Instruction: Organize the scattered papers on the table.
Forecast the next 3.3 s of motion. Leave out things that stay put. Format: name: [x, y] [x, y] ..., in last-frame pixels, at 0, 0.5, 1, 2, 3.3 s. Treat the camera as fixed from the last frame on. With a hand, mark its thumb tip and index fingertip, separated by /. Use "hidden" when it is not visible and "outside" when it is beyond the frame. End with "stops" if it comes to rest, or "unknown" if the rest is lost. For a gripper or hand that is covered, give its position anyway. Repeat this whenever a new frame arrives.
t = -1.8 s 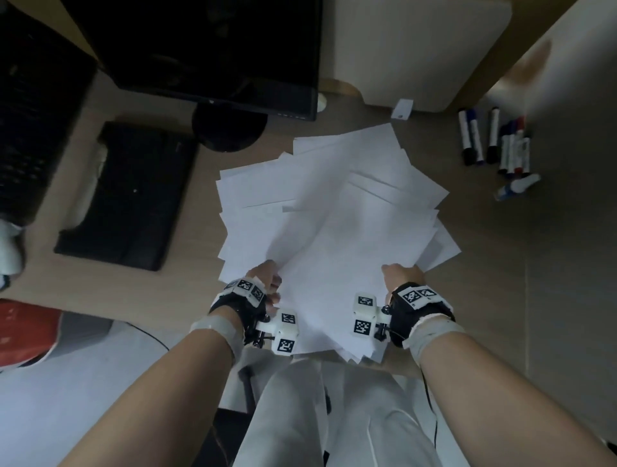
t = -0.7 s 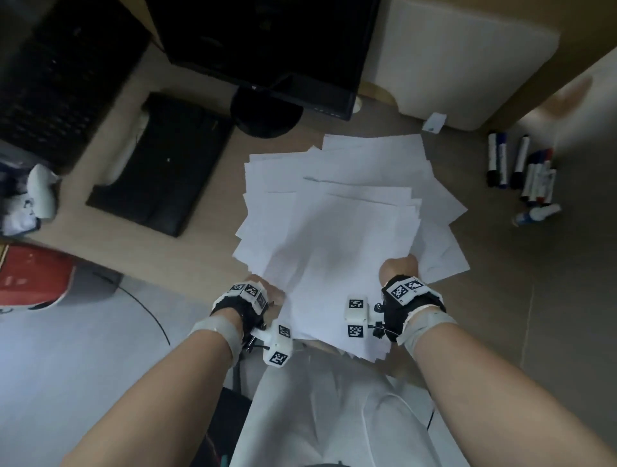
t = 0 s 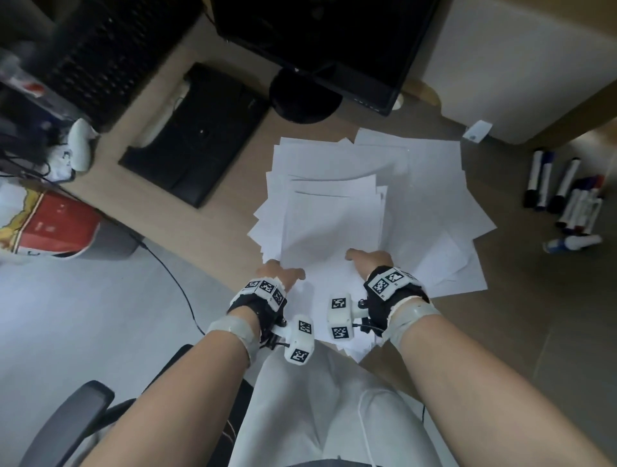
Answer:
stack of white paper sheets: [330, 258] [328, 252] [335, 253] [317, 203] [362, 206]
left hand: [306, 275]/[288, 279] [304, 254]/[292, 258] [298, 267]/[298, 259] [283, 187]/[267, 182] [310, 195]/[304, 191]
right hand: [339, 252]/[366, 266] [343, 248]/[381, 266] [361, 270]/[377, 269] [354, 196]/[364, 187] [398, 218]/[408, 228]

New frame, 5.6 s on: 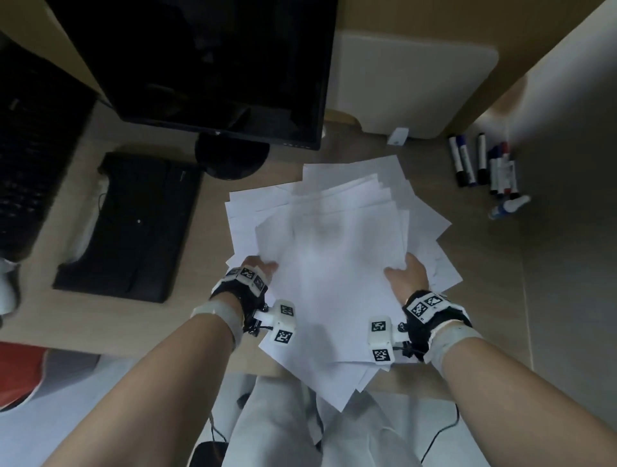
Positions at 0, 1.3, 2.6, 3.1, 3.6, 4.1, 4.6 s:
stack of white paper sheets: [339, 270] [330, 263] [335, 294] [298, 244] [297, 242] [318, 245] [303, 239]
left hand: [275, 261]/[266, 269] [301, 257]/[290, 260] [301, 271]/[297, 265] [282, 247]/[263, 254] [268, 230]/[265, 233] [283, 223]/[281, 213] [262, 227]/[259, 226]
right hand: [389, 270]/[406, 256] [364, 265]/[378, 264] [362, 309]/[380, 321] [333, 257]/[342, 246] [324, 250]/[332, 250] [337, 261]/[356, 278] [323, 247]/[349, 268]

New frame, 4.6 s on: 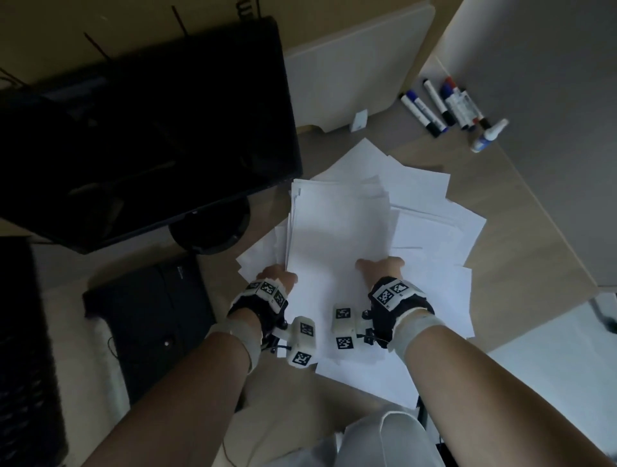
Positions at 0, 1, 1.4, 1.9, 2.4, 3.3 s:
stack of white paper sheets: [335, 265] [395, 296] [371, 295] [401, 254] [396, 267] [409, 258]
left hand: [290, 277]/[283, 276] [345, 317]/[338, 303] [343, 320]/[309, 309] [339, 302]/[327, 304] [322, 273]/[314, 282] [358, 261]/[354, 288]
right hand: [360, 264]/[390, 267] [414, 309]/[448, 301] [397, 306]/[412, 284] [453, 267]/[455, 256] [436, 285]/[451, 269] [438, 265]/[440, 272]

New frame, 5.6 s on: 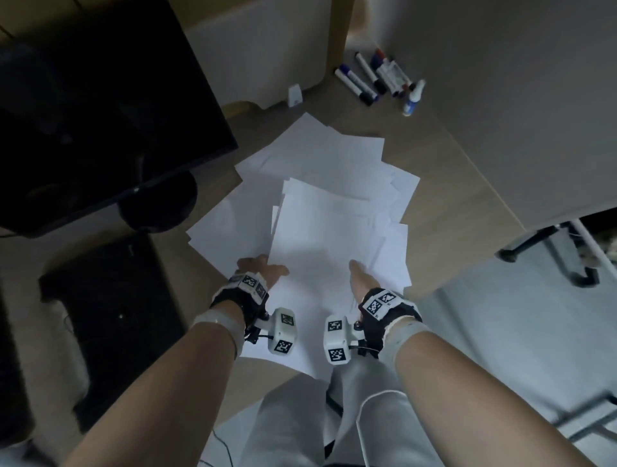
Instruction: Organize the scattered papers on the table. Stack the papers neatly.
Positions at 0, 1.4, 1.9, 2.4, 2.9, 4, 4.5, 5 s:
stack of white paper sheets: [318, 270] [320, 212] [305, 115] [306, 164] [289, 156] [288, 143] [285, 137] [274, 128]
left hand: [291, 269]/[262, 261] [282, 245]/[279, 239] [272, 184]/[264, 172] [267, 194]/[252, 186] [247, 180]/[220, 175] [256, 127]/[223, 140] [218, 81]/[196, 144] [202, 83]/[188, 135]
right hand: [354, 263]/[357, 284] [351, 227]/[351, 215] [364, 151]/[371, 144] [355, 170]/[354, 161] [331, 134]/[339, 115] [310, 141]/[318, 126] [296, 106]/[313, 103] [296, 44]/[310, 67]

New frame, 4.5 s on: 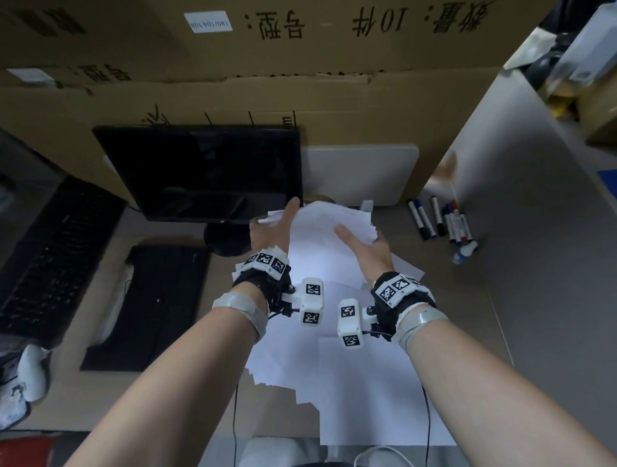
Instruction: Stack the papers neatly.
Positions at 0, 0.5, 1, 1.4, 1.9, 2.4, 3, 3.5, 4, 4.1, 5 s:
stack of white paper sheets: [325, 241] [321, 231] [321, 233] [308, 240] [296, 263] [296, 248] [311, 238] [392, 355] [403, 407] [405, 393] [316, 292]
left hand: [296, 194]/[268, 217] [288, 190]/[268, 210] [301, 223]/[278, 218] [291, 238]/[280, 237] [267, 268]/[263, 269] [275, 256]/[264, 253] [278, 256]/[276, 250] [368, 322]/[364, 328] [382, 371]/[375, 373] [378, 354]/[370, 355] [294, 285]/[283, 298]
right hand: [338, 227]/[358, 226] [355, 192]/[366, 204] [351, 192]/[366, 203] [331, 243]/[334, 248] [315, 255]/[332, 248] [320, 261]/[327, 252] [322, 247]/[328, 252] [407, 375]/[409, 381] [425, 438]/[423, 437] [422, 411]/[425, 418] [342, 288]/[352, 292]

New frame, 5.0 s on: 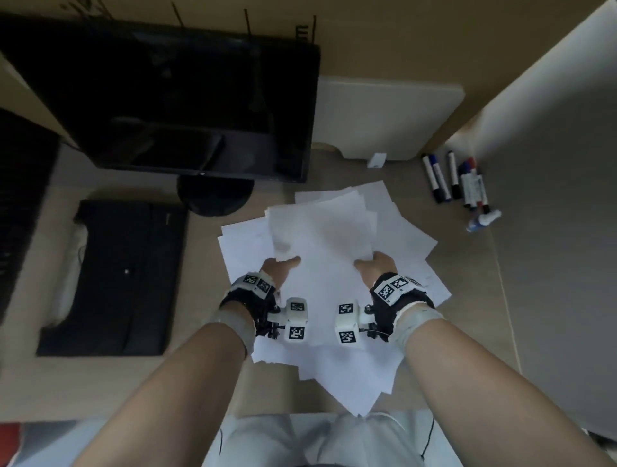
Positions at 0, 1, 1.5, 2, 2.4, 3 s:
stack of white paper sheets: [323, 265] [365, 239] [376, 238] [387, 237] [384, 230] [378, 270]
left hand: [298, 258]/[282, 270] [338, 243]/[312, 255] unknown
right hand: [355, 263]/[362, 264] [400, 236]/[405, 228] unknown

